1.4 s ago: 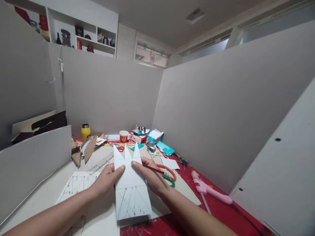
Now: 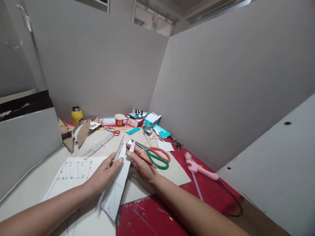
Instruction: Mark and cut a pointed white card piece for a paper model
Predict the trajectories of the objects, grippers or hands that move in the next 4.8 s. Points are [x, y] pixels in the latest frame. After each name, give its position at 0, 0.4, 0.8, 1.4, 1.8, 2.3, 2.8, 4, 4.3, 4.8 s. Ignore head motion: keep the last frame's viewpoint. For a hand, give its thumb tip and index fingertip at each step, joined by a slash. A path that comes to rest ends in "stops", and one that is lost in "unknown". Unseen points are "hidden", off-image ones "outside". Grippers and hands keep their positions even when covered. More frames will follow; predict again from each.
pointed white card piece with teal back: [118, 178] [113, 172] [109, 165] [107, 148] [110, 144] [111, 146] [116, 145] [115, 140] [133, 125] [168, 137]
red pencil: [144, 159] [140, 157] [133, 146] [126, 136] [126, 138] [126, 140] [130, 141] [127, 144] [140, 127] [163, 130]
left hand: [126, 157]/[128, 153] [125, 157]/[127, 152] [122, 155]/[120, 143] [108, 139]/[114, 147] [113, 147]/[112, 145] [110, 144]/[110, 142] [121, 155]/[114, 142] [115, 143]/[111, 144] [120, 149]/[114, 155] [130, 160]/[126, 164]
right hand: [126, 152]/[123, 146] [123, 152]/[119, 151] [114, 144]/[112, 146] [108, 131]/[109, 133] [111, 137]/[110, 135] [112, 134]/[109, 134] [114, 136]/[115, 135] [110, 138]/[109, 138] [126, 123]/[127, 125] [163, 130]/[163, 127]

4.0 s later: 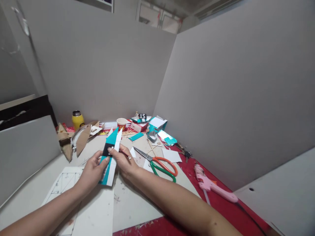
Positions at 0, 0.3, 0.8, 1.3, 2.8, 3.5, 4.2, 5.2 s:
pointed white card piece with teal back: [110, 157] [131, 139] [171, 147] [179, 151] stops
red pencil: [126, 156] [141, 136] [168, 136] hidden [161, 166] stops
large flattened white cardboard box: [28, 152] [28, 152] [28, 152] [28, 152] [94, 165] [101, 177] [77, 191] [60, 188]
left hand: [112, 155]/[109, 155] [118, 163]/[112, 169] [129, 178]/[124, 182] [103, 169]/[105, 170] [58, 118]/[62, 121] [74, 171]/[79, 166] [76, 133]/[77, 136] [67, 132]/[64, 137]
right hand: [107, 149]/[107, 147] [126, 132]/[127, 133] [167, 138]/[168, 134] [156, 152]/[147, 147] [122, 155]/[115, 153] [134, 130]/[129, 132] [126, 149]/[119, 153] [166, 175]/[168, 175]

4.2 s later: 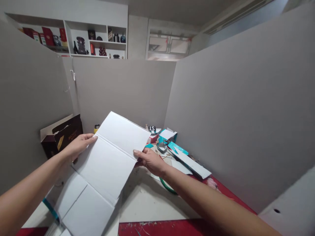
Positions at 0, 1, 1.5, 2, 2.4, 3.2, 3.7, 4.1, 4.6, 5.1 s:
scissors with green and orange handles: [167, 184] [166, 175] [175, 167] [176, 167] [165, 184] [159, 186] [158, 190] stops
large flattened white cardboard box: [101, 172] [90, 171] [93, 169] [92, 169] [95, 166] [100, 171] [99, 173] [99, 173] [103, 178] [104, 180]
left hand: [101, 137]/[101, 141] [96, 137]/[93, 141] [97, 137]/[95, 140] [97, 138]/[94, 140] [97, 136]/[94, 138] [102, 138]/[99, 141] [102, 138]/[101, 140] [102, 140]/[103, 140] [105, 143]/[107, 143] [106, 145]/[108, 143]
right hand: [133, 150]/[129, 155] [173, 183]/[175, 183] [176, 165]/[170, 174] [169, 168]/[170, 176] [160, 192]/[159, 188] [154, 194]/[158, 196] [157, 200]/[165, 201] [156, 201]/[164, 202] [157, 201]/[167, 203] [154, 199]/[163, 202]

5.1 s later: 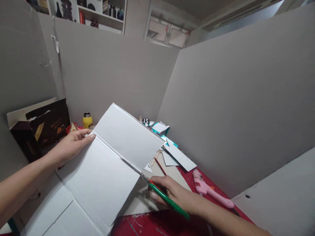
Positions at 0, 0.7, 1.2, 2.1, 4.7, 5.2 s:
large flattened white cardboard box: [96, 180] [101, 183] [105, 186] [103, 190] [98, 204] [100, 203]
left hand: [98, 137]/[100, 135] [104, 138]/[106, 137] [108, 139]/[111, 137] [106, 138]/[109, 136] [111, 145]/[114, 146] [113, 145]/[115, 146]
right hand: [150, 194]/[157, 196] [149, 195]/[160, 197] [144, 193]/[148, 196] [144, 190]/[150, 198] unknown

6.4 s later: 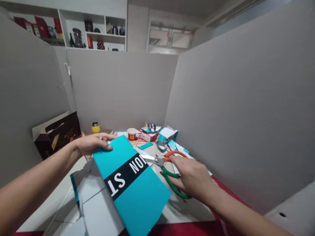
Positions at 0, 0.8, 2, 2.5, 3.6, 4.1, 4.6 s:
scissors with green and orange handles: [165, 166] hidden [152, 211] [147, 205] [147, 201] stops
teal card piece printed ION ST: [130, 180] [92, 215] [90, 220] [93, 217] [98, 216] [98, 217] [100, 221]
teal card piece printed STT FASH: hidden [126, 164] [122, 169] [120, 168] [122, 169] stops
left hand: [115, 150]/[124, 144] [103, 173]/[109, 167] [94, 177]/[101, 169] [97, 177]/[104, 171] [99, 179]/[107, 171] [99, 179]/[108, 170] [99, 182]/[108, 170]

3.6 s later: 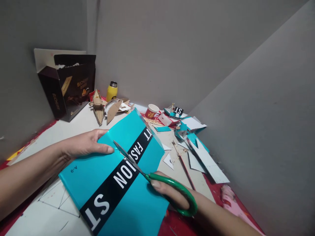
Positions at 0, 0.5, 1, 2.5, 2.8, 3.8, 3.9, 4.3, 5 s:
scissors with green and orange handles: [152, 178] [150, 180] [153, 181] hidden [158, 157] [156, 184] [157, 184] [162, 188] [162, 188]
teal card piece printed ION ST: [112, 191] [112, 192] [114, 197] [115, 199] [109, 194] [141, 111] [138, 110] [137, 98] [137, 51]
teal card piece printed STT FASH: [138, 143] [138, 143] [140, 145] [139, 138] [160, 150] [160, 150] [160, 150] [153, 144] [172, 144]
left hand: [118, 150]/[125, 142] [119, 150]/[126, 140] [118, 153]/[127, 141] [114, 156]/[128, 138] [111, 154]/[124, 143] [120, 108]/[119, 98] [119, 108]/[118, 97] [108, 93]/[111, 83] [94, 42]/[92, 21]
right hand: [151, 181]/[163, 213] [147, 183]/[157, 212] [151, 185]/[155, 207] unknown

